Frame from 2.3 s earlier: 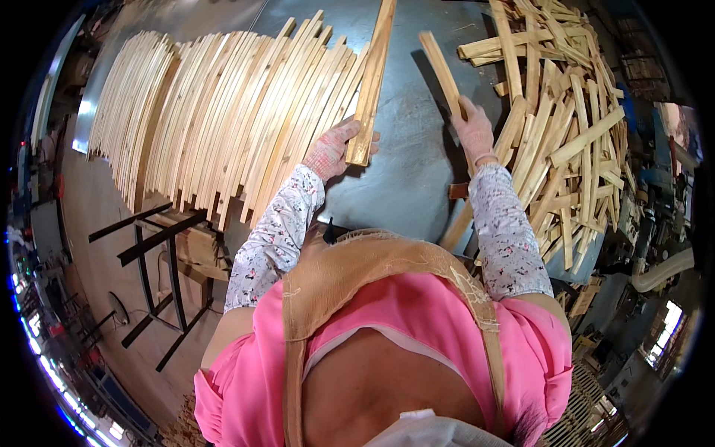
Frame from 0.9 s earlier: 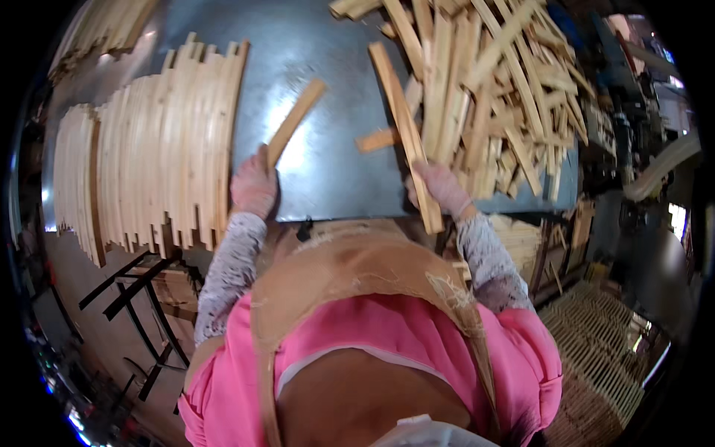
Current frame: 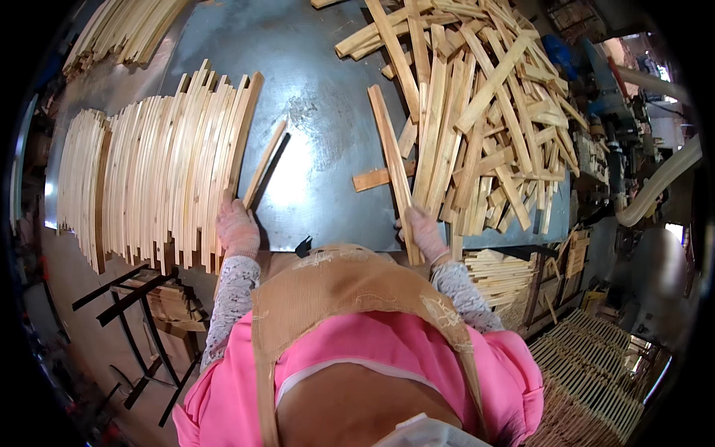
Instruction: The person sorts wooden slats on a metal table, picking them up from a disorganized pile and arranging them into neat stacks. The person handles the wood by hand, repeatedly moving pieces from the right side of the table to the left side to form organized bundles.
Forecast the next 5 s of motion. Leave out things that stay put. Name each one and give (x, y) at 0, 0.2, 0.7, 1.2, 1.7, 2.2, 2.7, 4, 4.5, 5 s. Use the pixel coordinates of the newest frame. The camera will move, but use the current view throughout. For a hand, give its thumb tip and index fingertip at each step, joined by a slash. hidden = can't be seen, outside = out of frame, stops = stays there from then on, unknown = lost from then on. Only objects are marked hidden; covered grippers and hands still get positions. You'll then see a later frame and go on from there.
long wooden slat: (393, 170) (380, 149) (339, 161) (430, 180) (427, 190) (373, 182) (358, 182) (485, 303) hidden hidden
brownish wooden slat: (261, 168) (235, 184) (230, 181) (230, 181) (230, 181) (230, 181) (230, 181) hidden hidden hidden
left hand: (248, 212)/(239, 204) (235, 215)/(220, 191) (265, 102)/(287, 104) (271, 144)/(278, 143) (284, 144)/(288, 139) (289, 104)/(300, 101) (310, 100)/(319, 90) (409, 284)/(403, 280) (397, 264)/(390, 259) (427, 169)/(404, 158)
right hand: (404, 216)/(401, 211) (399, 231)/(409, 207) (403, 241)/(407, 213) (480, 247)/(490, 235) (446, 273)/(451, 259) (399, 271)/(401, 266) (391, 293)/(390, 288) (477, 297)/(474, 304) (473, 287)/(475, 284) (465, 206)/(475, 190)

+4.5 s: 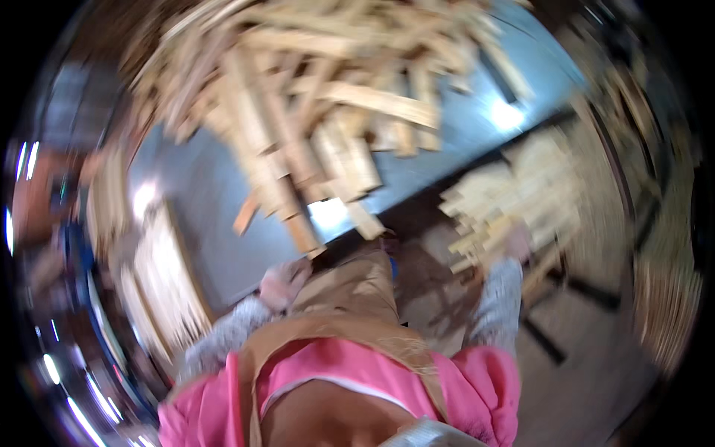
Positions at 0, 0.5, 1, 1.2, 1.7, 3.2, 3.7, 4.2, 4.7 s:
pale wooden slat: hidden (271, 135) (218, 195) (196, 242) (202, 240) hidden hidden hidden hidden
knotty orange-brown slat: hidden (208, 241) (208, 241) (208, 241) (200, 243) (150, 236) (142, 285) hidden hidden
pale wooden slat: hidden hidden (219, 156) (216, 207) (179, 230) (178, 257) (178, 257) (178, 257) hidden
left hand: (309, 273)/(312, 269) (284, 163)/(278, 164) (221, 254)/(222, 257) (202, 280)/(192, 275) (228, 272)/(223, 261) (173, 273)/(192, 264) (183, 304)/(191, 301) (296, 390)/(300, 394) (312, 385)/(310, 388)
right hand: (512, 228)/(515, 223) (326, 170)/(329, 142) (283, 198)/(292, 162) (304, 264)/(303, 227) (234, 258)/(237, 228) (218, 286)/(216, 279) (233, 77)/(224, 59) (238, 120)/(234, 110) (221, 246)/(218, 241)

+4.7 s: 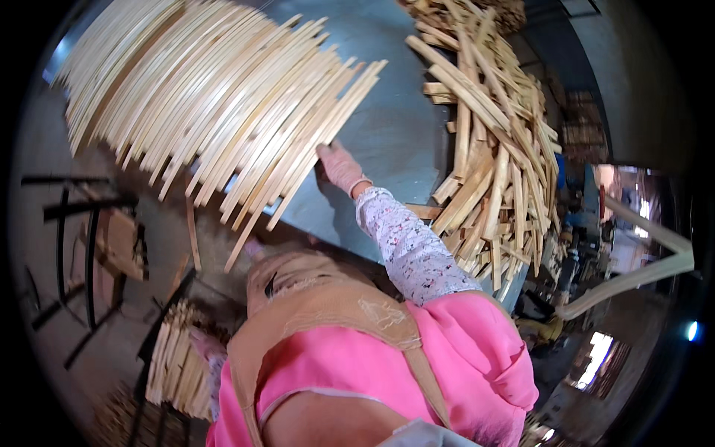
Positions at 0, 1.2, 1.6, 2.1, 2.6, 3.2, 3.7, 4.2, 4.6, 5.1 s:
narrow wooden slat: hidden (370, 128) (325, 120) (334, 114) hidden hidden hidden hidden hidden hidden
narrow wooden slat: hidden (395, 129) (336, 127) (344, 119) hidden hidden hidden hidden hidden hidden
tan wooden slat: hidden (462, 118) (462, 118) (400, 118) (349, 74) (148, 50) hidden hidden hidden hidden
light wooden slat: hidden (479, 91) (479, 91) (464, 64) (373, 131) (354, 142) hidden hidden hidden hidden
small bundle of slats: hidden hidden hidden hidden hidden hidden (325, 157) (327, 154) (334, 151) (352, 148)
left hand: (200, 329)/(189, 330) (369, 169)/(354, 158) (321, 190)/(320, 166) (396, 153)/(388, 147) (326, 119)/(313, 109) (132, 99)/(125, 96) (126, 169)/(111, 179) (213, 211)/(208, 216) (280, 252)/(265, 242) (354, 140)/(328, 121)
right hand: (321, 160)/(320, 150) (388, 172)/(397, 165) (394, 152)/(402, 140) (450, 116)/(463, 106) (355, 164)/(375, 143) (331, 164)/(355, 143) (335, 158)/(356, 143) (336, 153)/(353, 138) (347, 153)/(358, 140) (377, 112)/(383, 107)

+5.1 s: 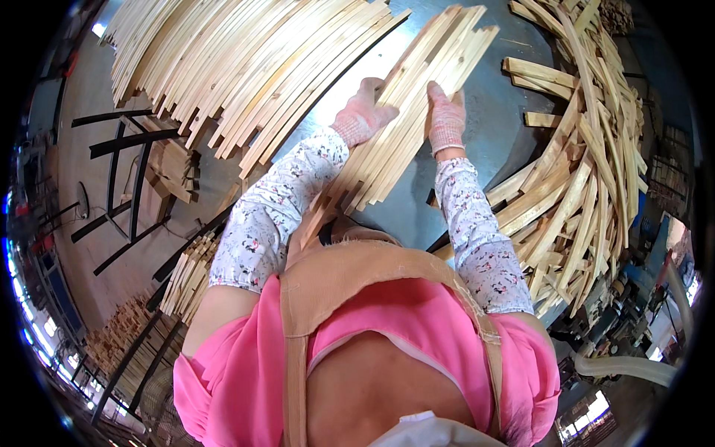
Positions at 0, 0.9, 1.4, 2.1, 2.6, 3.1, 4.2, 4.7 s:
small bundle of slats: (404, 117) (449, 179) (414, 139) (437, 124) (437, 124) (437, 124) (437, 124) (405, 132)
wide bundle of slats: (302, 73) (302, 73) (302, 73) (312, 71) (318, 65) outside (296, 76) (290, 77)
left hand: (398, 111)/(376, 84) (406, 182)/(436, 146) (350, 168)/(376, 153) (218, 147)/(219, 144) (282, 44)/(280, 28) unknown
right hand: (433, 82)/(446, 76) (444, 208)/(478, 183) (416, 202)/(424, 178) (361, 78)/(391, 81) (360, 64)/(388, 61) unknown

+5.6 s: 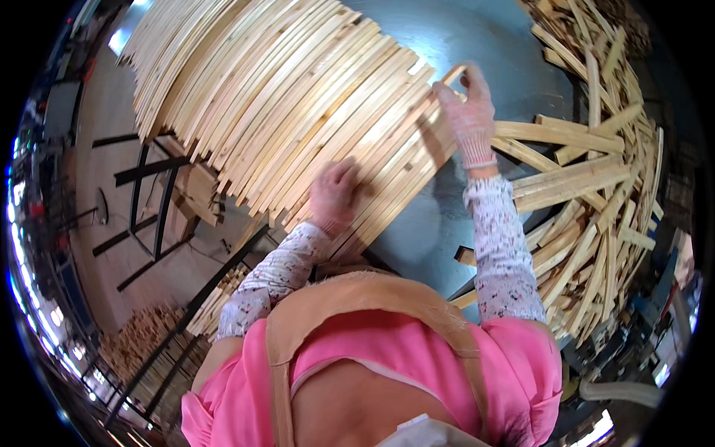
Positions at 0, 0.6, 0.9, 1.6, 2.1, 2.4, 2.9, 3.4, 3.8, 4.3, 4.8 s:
yellowish wooden slat: (411, 118) (288, 66) (262, 83) (270, 90) (226, 66) hidden hidden hidden hidden hidden hidden
bundle of long slats: hidden hidden hidden hidden (222, 77) (209, 62) (202, 61) (145, 9) (121, 11) (86, 190) (162, 169)
left hand: (365, 189)/(361, 163) (258, 112)/(251, 101) (315, 158)/(302, 129) (251, 114)/(247, 97) (219, 91)/(213, 77) (193, 78)/(188, 55) (188, 44)/(196, 27) (125, 7)/outside (123, 54)/(116, 39) (83, 200)/(73, 198) (165, 182)/(164, 183)
right hand: (435, 85)/(457, 71) (360, 40)/(370, 23) (387, 52)/(405, 45) (458, 160)/(470, 150) (432, 144)/(451, 132) (227, 80)/(256, 70) (202, 76)/(249, 52) (147, 8)/outside (129, 32)/outside (90, 171)/(90, 161) (159, 164)/(165, 155)

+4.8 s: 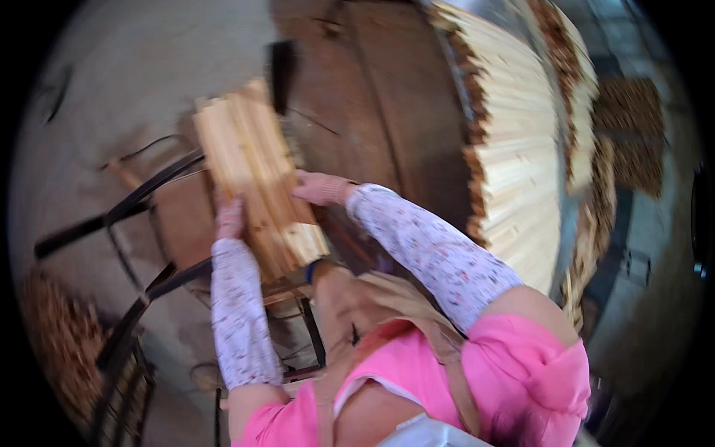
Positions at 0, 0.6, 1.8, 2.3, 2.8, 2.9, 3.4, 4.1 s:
large bundle of slats: (491, 299) (491, 299) (491, 299) (491, 299) (482, 322) (481, 326) (489, 319) (540, 250)
left hand: (240, 197)/(224, 187) (463, 256)/(449, 250) (435, 305)/(426, 289) (463, 329)/(455, 325) (455, 340)/(451, 327) (461, 337)/(462, 321) (490, 319)/(492, 285) (562, 242)/(562, 204)
right hand: (293, 191)/(295, 175) (454, 311)/(450, 291) (553, 299)/(561, 290) (535, 334)/(530, 333) (502, 342)/(496, 339) (503, 342)/(497, 339) (501, 348)/(502, 340) (548, 300)/(550, 292)

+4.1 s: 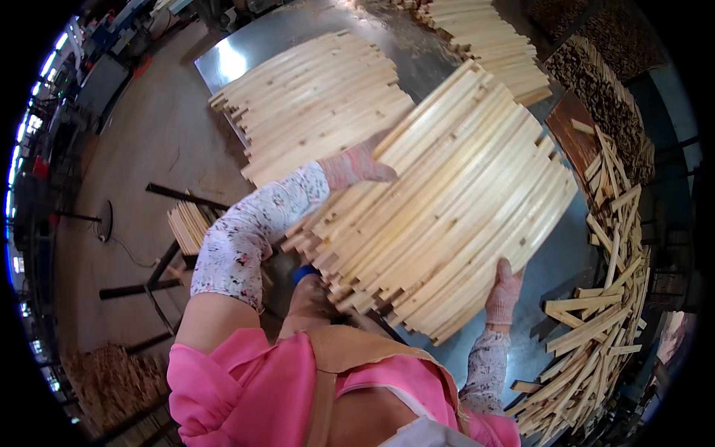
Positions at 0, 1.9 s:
large bundle of slats: (441, 201) (324, 182)
left hand: (394, 177)/(394, 134) (280, 125)/(289, 102)

